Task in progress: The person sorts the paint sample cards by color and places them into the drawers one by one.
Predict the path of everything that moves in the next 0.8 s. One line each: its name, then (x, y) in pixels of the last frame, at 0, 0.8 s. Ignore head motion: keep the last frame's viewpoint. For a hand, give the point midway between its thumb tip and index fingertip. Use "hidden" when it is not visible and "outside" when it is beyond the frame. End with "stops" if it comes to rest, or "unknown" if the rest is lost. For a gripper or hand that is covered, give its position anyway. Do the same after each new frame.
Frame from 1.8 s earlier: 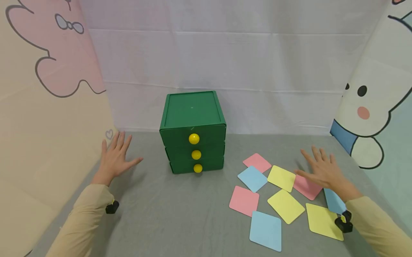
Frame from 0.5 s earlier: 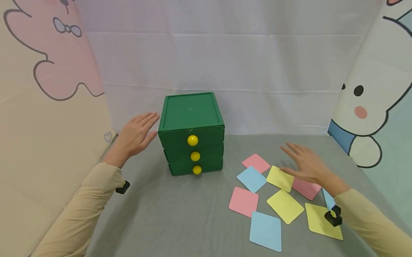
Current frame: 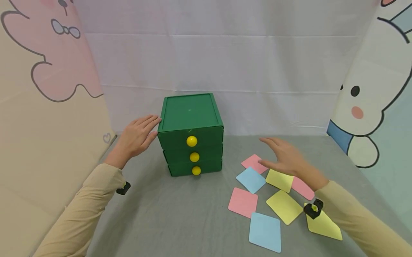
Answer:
right hand: (259, 151) (216, 148)

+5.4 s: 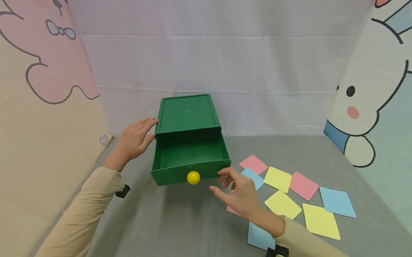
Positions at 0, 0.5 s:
right hand: (214, 182) (266, 172)

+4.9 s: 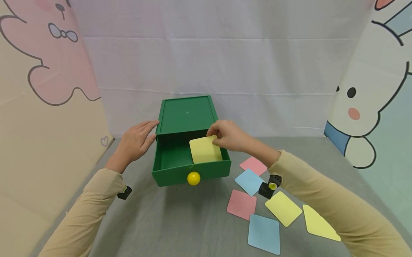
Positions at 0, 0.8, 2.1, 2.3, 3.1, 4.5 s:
yellow paint sample card: (283, 208) (283, 208) (283, 208) (283, 208) (283, 208) (285, 196)
right hand: (210, 139) (213, 142) (276, 167) (281, 181) (285, 208) (290, 186)

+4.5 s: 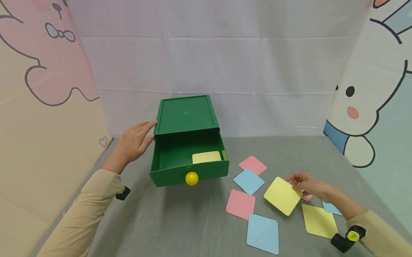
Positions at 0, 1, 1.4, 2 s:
yellow paint sample card: (283, 196) (257, 144) (237, 126) (192, 141)
right hand: (288, 186) (263, 133) (244, 115) (198, 129)

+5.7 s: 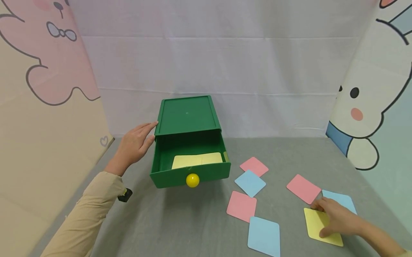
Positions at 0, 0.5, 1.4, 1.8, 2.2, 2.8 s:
yellow paint sample card: (323, 226) (317, 226) (287, 199) (284, 173) (274, 148) (221, 130)
blue paint sample card: (341, 201) (342, 214) (328, 210) stops
right hand: (314, 223) (310, 213) (289, 187) (286, 161) (274, 134) (224, 115)

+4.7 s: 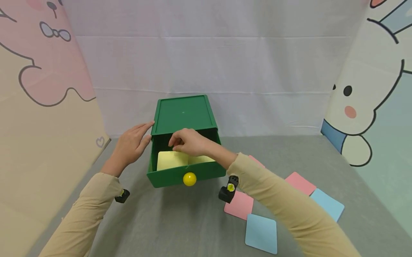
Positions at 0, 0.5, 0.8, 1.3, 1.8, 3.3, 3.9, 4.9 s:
green top drawer with yellow knob: (187, 163) (187, 163) (187, 163) (187, 163) (187, 164) (185, 146) (185, 140) (186, 141)
right hand: (170, 148) (181, 139) (192, 150) (192, 182) (188, 181) (185, 152) (185, 146) (189, 152)

